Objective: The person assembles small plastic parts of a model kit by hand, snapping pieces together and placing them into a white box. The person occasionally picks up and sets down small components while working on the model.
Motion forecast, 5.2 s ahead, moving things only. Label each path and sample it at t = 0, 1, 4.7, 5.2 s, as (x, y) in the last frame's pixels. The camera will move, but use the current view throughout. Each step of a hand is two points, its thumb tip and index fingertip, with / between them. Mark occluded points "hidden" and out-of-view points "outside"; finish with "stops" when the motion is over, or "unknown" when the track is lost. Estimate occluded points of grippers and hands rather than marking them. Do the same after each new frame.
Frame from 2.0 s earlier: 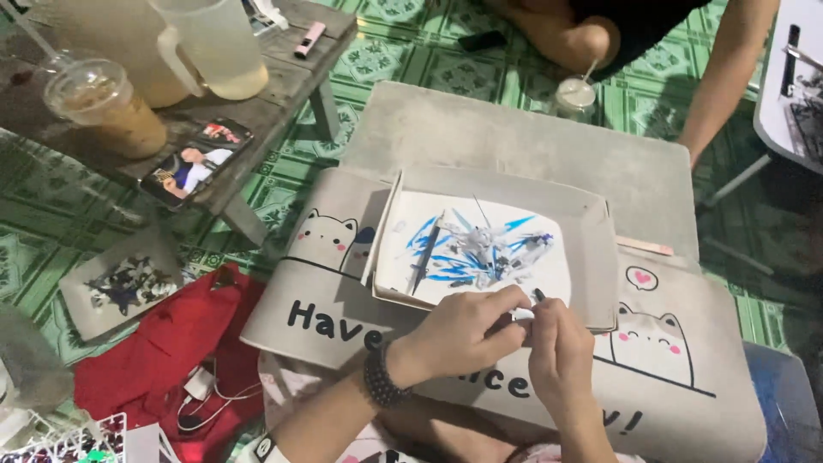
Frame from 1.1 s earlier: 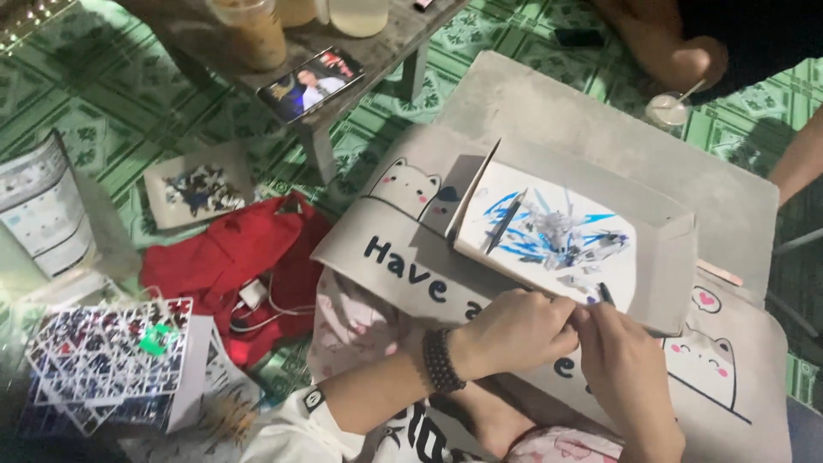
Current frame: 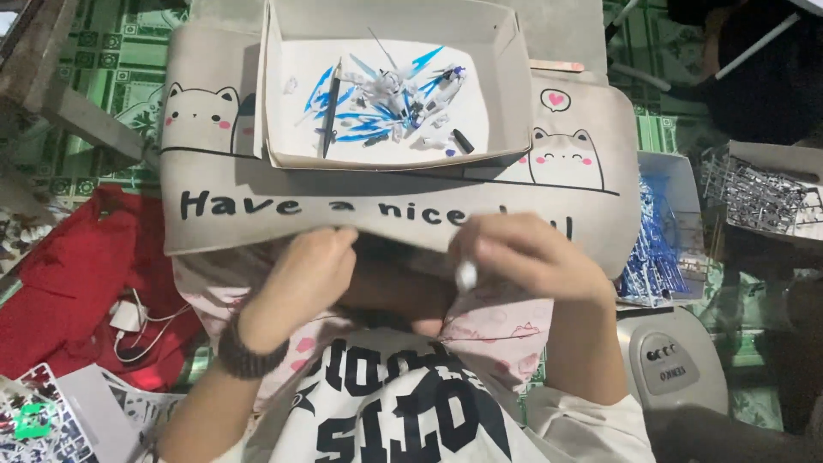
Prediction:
small white and dark model part: (465, 275) (412, 239) hidden hidden
left hand: (354, 257)/(353, 256) (344, 335)/(365, 334) outside outside
right hand: (464, 243)/(454, 275) (425, 232)/(427, 230) unknown

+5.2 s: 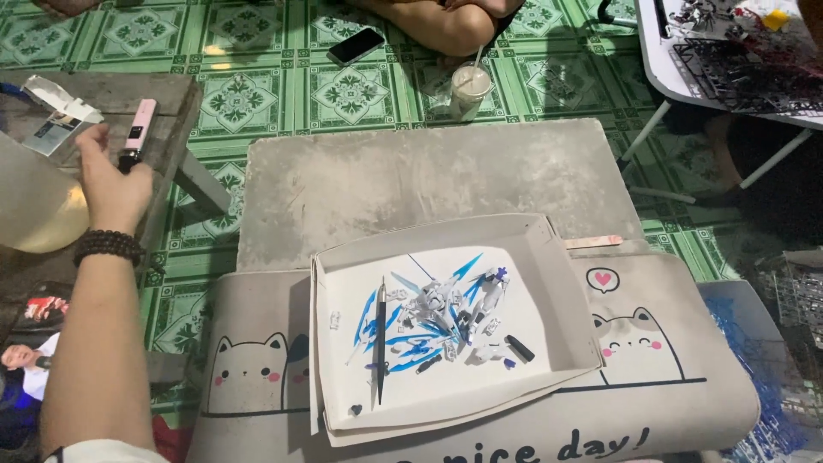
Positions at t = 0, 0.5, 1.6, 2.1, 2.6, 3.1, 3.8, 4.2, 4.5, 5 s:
pink and black vape device: (138, 132) (150, 146) stops
left hand: (141, 169)/(111, 130) (252, 298)/(277, 291) outside outside outside outside outside outside outside outside

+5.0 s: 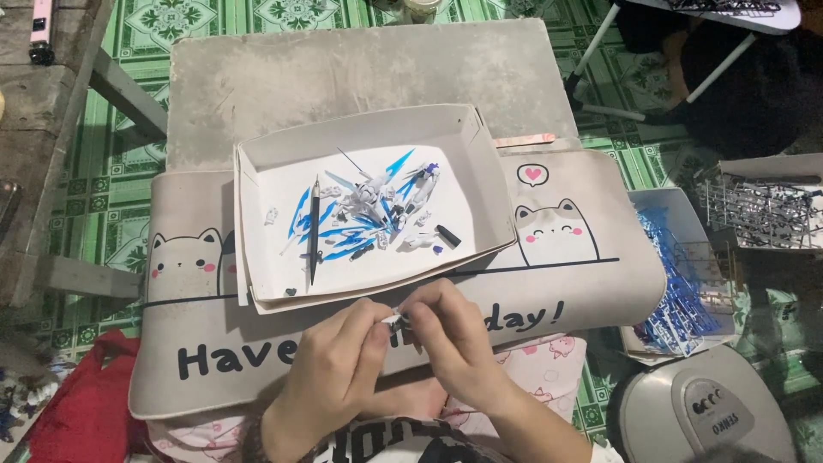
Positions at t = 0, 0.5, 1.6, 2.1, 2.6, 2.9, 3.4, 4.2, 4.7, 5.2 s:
small white and dark model part: (392, 316) (390, 330) (374, 236) (373, 214) (383, 205) (372, 213) (374, 206) (397, 224) (390, 241) (384, 267)
left hand: (382, 326)/(392, 327) (399, 343)/(399, 313) (397, 246)/(368, 226) (401, 222)/(372, 211) (403, 212)/(382, 199) (378, 214)/(388, 204) (374, 215)/(388, 199) (363, 220)/(373, 201) (381, 245)/(383, 248) (354, 247)/(367, 299)
right hand: (416, 307)/(407, 314) (414, 324)/(416, 335) (388, 206)/(378, 218) (389, 192)/(383, 206) (402, 187)/(395, 200) (397, 211)/(393, 206) (395, 216)/(394, 209) (418, 224)/(409, 215) (410, 231)/(390, 230) (394, 282)/(384, 245)

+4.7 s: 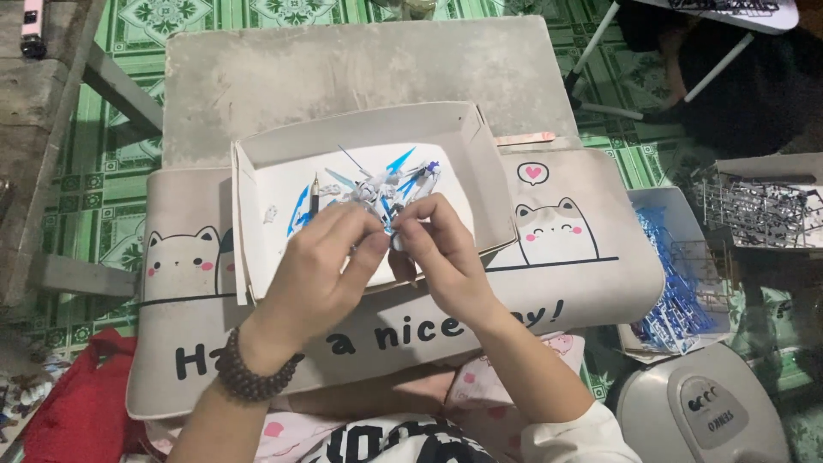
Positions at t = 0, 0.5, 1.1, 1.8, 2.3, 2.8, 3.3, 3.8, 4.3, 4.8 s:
small white and dark model part: (392, 235) (387, 261) (407, 276) (408, 256) (395, 252) (395, 261) (395, 257) (397, 267) (394, 296) (395, 336)
left hand: (385, 239)/(385, 243) (357, 241)/(370, 294) (387, 277)/(379, 313) (374, 267)/(384, 242) (384, 260)/(391, 231) (388, 273)/(389, 252) (386, 269)/(386, 252) (400, 294)/(395, 262) (391, 302)/(390, 293) (386, 343)/(384, 346)
right hand: (413, 225)/(393, 225) (397, 277)/(387, 240) (414, 287)/(403, 264) (420, 260)/(398, 247) (404, 261)/(393, 230) (401, 277)/(397, 250) (400, 267)/(386, 250) (402, 273)/(393, 266) (399, 300)/(386, 291) (397, 342)/(381, 340)

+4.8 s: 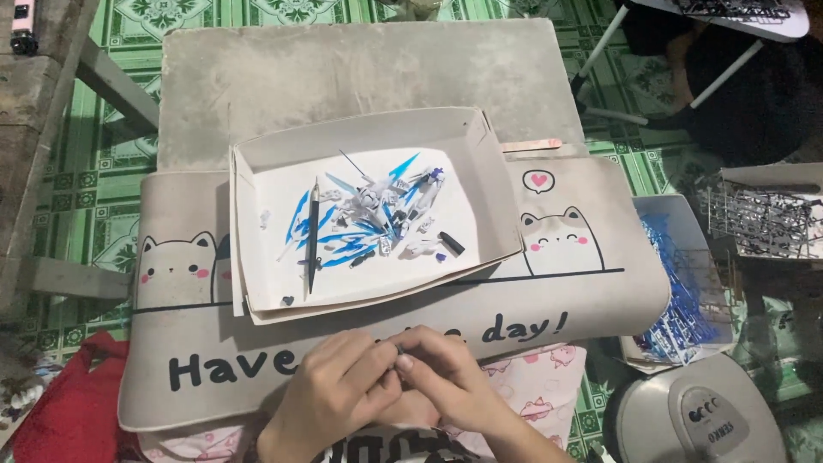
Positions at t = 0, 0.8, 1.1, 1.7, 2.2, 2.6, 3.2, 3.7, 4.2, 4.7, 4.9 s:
small white and dark model part: (397, 352) (392, 346) (387, 310) (406, 311) (417, 321) (422, 310) (417, 315) (424, 360) (422, 369) (418, 353) (415, 345)
left hand: (388, 360)/(386, 363) (395, 345)/(391, 343) (396, 314)/(382, 314) (386, 316)/(393, 303) (408, 337)/(401, 317) (411, 326)/(407, 305) (408, 328)/(412, 300) (417, 371)/(414, 348) (413, 374)/(413, 359) (412, 369)/(410, 349) (399, 367)/(398, 345)
right hand: (400, 360)/(383, 356) (402, 346)/(387, 342) (413, 338)/(395, 310) (412, 326)/(406, 302) (429, 333)/(420, 307) (431, 323)/(421, 298) (421, 329)/(439, 275) (436, 359)/(415, 341) (433, 372)/(415, 349) (429, 354)/(409, 340) (427, 349)/(407, 330)

